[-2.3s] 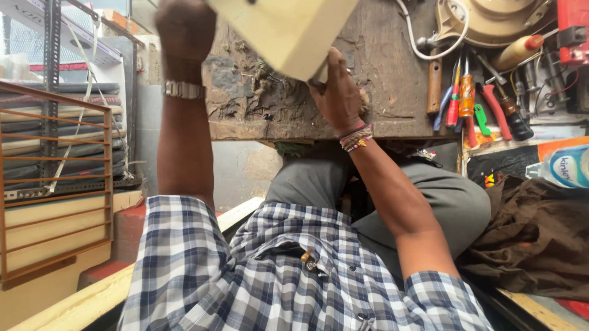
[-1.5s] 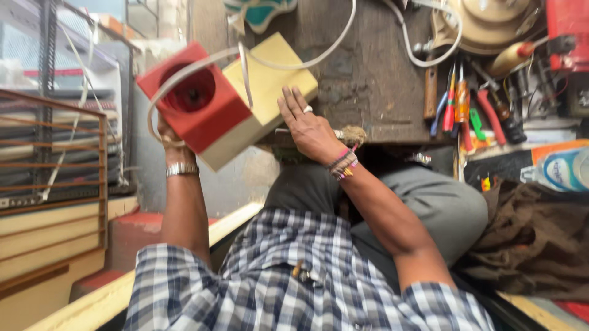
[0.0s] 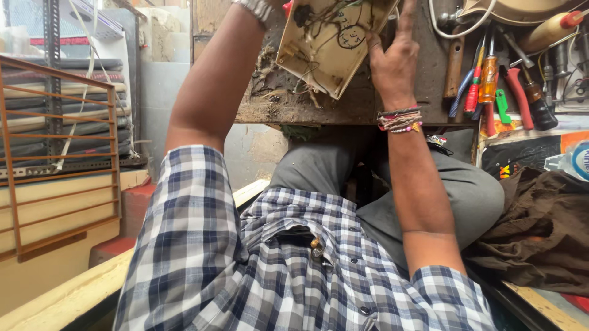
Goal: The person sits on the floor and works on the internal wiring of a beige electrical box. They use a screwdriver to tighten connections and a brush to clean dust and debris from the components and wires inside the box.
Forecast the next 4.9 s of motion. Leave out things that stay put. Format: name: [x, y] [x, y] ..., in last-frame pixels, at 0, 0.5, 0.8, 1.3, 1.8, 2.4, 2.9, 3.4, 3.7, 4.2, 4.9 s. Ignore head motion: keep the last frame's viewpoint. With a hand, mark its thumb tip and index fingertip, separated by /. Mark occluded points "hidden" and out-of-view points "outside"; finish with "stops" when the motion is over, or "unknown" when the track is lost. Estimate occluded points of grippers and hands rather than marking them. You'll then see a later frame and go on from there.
beige and red appliance housing: [333, 39] [376, 50] [409, 53] [395, 37] [395, 26] [395, 27] [392, 16] [394, 19] [397, 16] [405, 6] [403, 7]
dark-handled cleaning brush: [390, 26] [429, 31] [458, 34] [522, 42] [567, 79] [386, 65] outside outside outside [378, 28] [424, 44]
right hand: [370, 30]/outside [439, 16]/[453, 19] [478, 14]/[500, 18] [467, 27]/[475, 19] outside/[569, 55] [417, 41]/[408, 36] [422, 13]/[423, 8] outside outside [396, 59]/[401, 46] [440, 48]/[440, 37]

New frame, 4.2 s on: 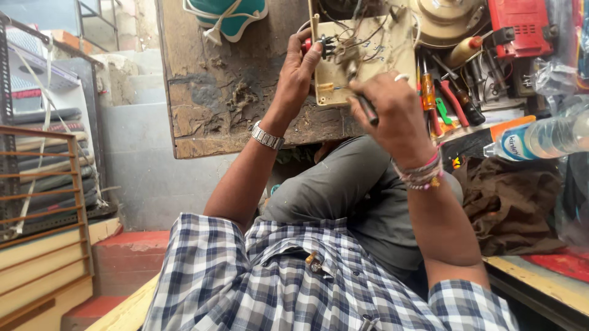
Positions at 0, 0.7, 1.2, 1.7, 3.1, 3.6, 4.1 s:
beige and red appliance housing: [364, 48] [362, 50] [362, 57] [310, 48] [315, 73] [304, 75] [330, 58]
dark-handled cleaning brush: [357, 85] [392, 93] [437, 32] [521, 78] [370, 55] [392, 75] [392, 75]
left hand: [317, 50]/[317, 33] [315, 48]/[315, 31] [311, 50]/[314, 36] [272, 4]/outside [265, 65]/[271, 72] [257, 87]/[267, 92] [271, 90]/[276, 88]
right hand: [366, 93]/[369, 84] [399, 82]/[397, 75] [412, 28]/[418, 26] [492, 59]/[488, 60] [349, 77]/[347, 71] unknown

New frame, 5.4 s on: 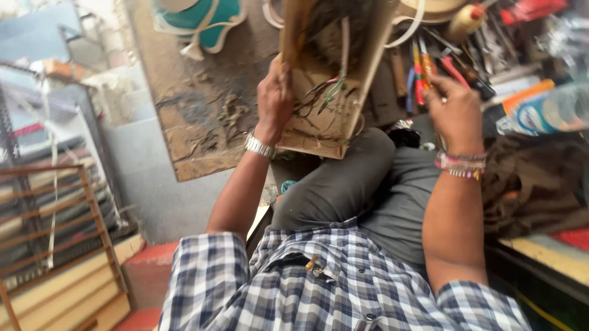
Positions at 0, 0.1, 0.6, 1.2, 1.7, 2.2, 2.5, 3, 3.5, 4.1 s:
beige and red appliance housing: [329, 74] [321, 70] [326, 78] [327, 93] [327, 103] [327, 103] [327, 103] [321, 99] [317, 108] [321, 105]
orange-handled screwdriver: [427, 64] [427, 64] [425, 67] [445, 46] [498, 56] [452, 42] [497, 38] [447, 79] [356, 113] [393, 96]
left hand: [285, 64]/[284, 49] [277, 69]/[277, 55] [284, 78]/[280, 62] [299, 99]/[279, 73] [265, 60]/[241, 40] [321, 64]/[320, 44] [324, 61]/[320, 48] [321, 69]/[308, 58] [336, 88]/[336, 73] [309, 95]/[341, 58]
right hand: [425, 83]/[429, 72] [447, 67]/[452, 57] [426, 87]/[443, 71] [461, 57]/[477, 46] [536, 61]/[538, 59] [510, 46]/[498, 30] [553, 58]/[538, 40] [457, 95]/[515, 77] [364, 130]/[371, 132] [396, 116]/[416, 115]

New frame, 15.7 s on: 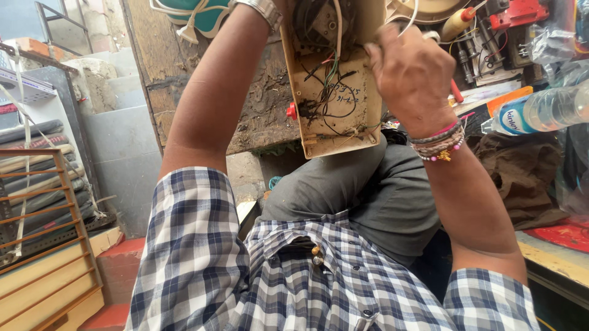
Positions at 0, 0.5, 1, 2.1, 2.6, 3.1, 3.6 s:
black-handled screwdriver with amber collar: hidden [399, 58] outside outside outside outside outside
right hand: [368, 64]/[377, 33] [397, 67]/[415, 46] [380, 1]/outside [371, 11]/outside [378, 2]/outside [370, 3]/outside outside

